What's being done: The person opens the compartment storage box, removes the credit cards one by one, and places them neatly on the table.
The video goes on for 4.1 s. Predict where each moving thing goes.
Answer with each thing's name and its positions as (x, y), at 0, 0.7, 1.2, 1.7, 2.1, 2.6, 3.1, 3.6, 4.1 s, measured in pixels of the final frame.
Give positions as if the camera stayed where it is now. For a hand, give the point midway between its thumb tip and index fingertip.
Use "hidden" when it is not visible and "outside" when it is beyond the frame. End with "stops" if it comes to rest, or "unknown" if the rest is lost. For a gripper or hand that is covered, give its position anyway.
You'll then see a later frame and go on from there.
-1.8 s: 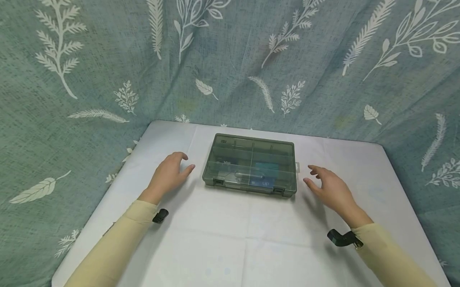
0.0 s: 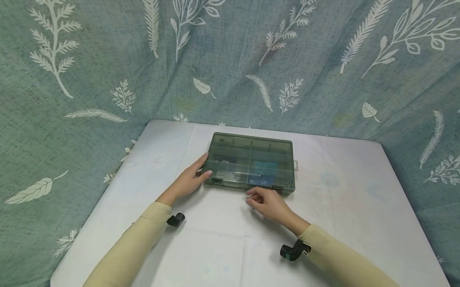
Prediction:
right hand: (237, 198) (221, 192) (212, 189) (208, 186) (206, 182) (206, 181) (204, 187) (204, 189) (209, 188)

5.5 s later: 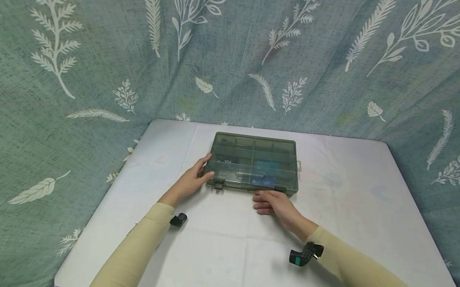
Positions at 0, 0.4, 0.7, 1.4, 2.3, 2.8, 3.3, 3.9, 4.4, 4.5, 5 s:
right hand: (249, 192) (257, 192) (262, 191) (265, 190) (265, 196) (272, 197) (286, 194) (290, 174) (283, 181) stops

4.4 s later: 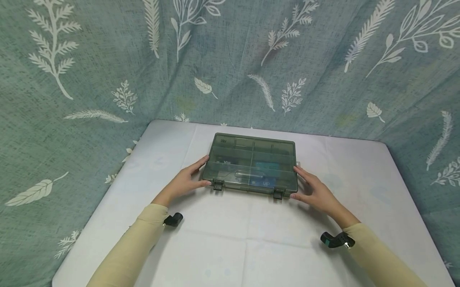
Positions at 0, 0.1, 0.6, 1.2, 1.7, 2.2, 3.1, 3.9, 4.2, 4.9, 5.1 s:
translucent green compartment storage box: (252, 164) (252, 164) (252, 165) (249, 168) (248, 174) (247, 181) (244, 195) stops
teal VIP card: (267, 169) (267, 169) (267, 169) (265, 173) (264, 178) (263, 185) (262, 199) stops
left hand: (202, 169) (202, 169) (202, 169) (198, 167) (194, 163) (191, 158) (188, 152) (189, 135) (190, 130) (194, 120) (194, 118)
right hand: (283, 181) (283, 182) (283, 181) (285, 180) (289, 177) (292, 174) (298, 167) (297, 147) (297, 141) (296, 133) (296, 133)

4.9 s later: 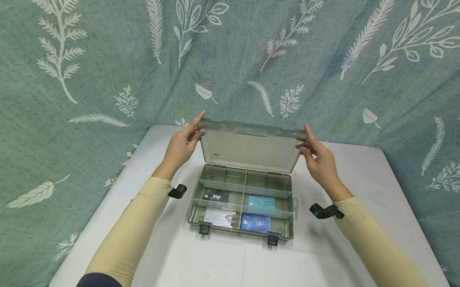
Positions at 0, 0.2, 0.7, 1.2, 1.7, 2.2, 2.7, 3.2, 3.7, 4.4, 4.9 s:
left hand: (195, 124) (194, 122) (195, 126) (197, 133) (198, 143) (199, 151) (199, 155) (198, 158) (197, 158) (194, 165) (193, 169)
right hand: (294, 138) (294, 137) (292, 142) (288, 150) (285, 155) (282, 159) (280, 163) (279, 166) (279, 167) (281, 170) (282, 172)

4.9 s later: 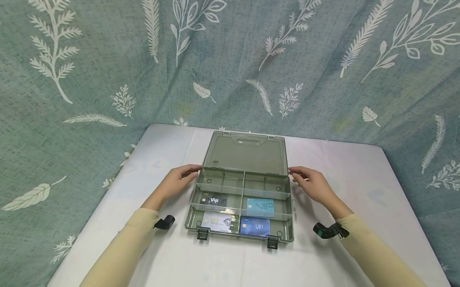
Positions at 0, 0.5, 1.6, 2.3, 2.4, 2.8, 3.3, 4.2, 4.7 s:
teal VIP card: (260, 206) (260, 206) (260, 206) (258, 206) (257, 206) (256, 207) (256, 206) (251, 201) (250, 200)
left hand: (192, 169) (192, 178) (195, 191) stops
right hand: (281, 172) (277, 179) (267, 197) (260, 200) (259, 200) (258, 200) (260, 197) (255, 189) (248, 191)

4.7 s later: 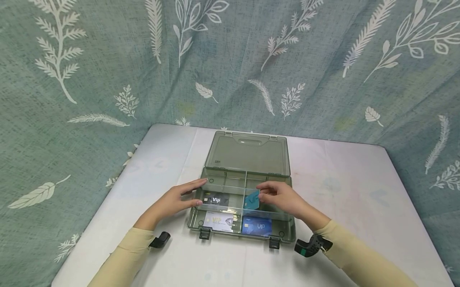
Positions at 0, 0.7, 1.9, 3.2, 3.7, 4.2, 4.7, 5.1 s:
teal VIP card: (252, 200) (253, 201) (257, 203) (281, 195) (295, 190) (308, 187) (314, 187) (312, 188)
right hand: (249, 191) (246, 194) (255, 196) (280, 189) (295, 184) (307, 181) (313, 181) (310, 183)

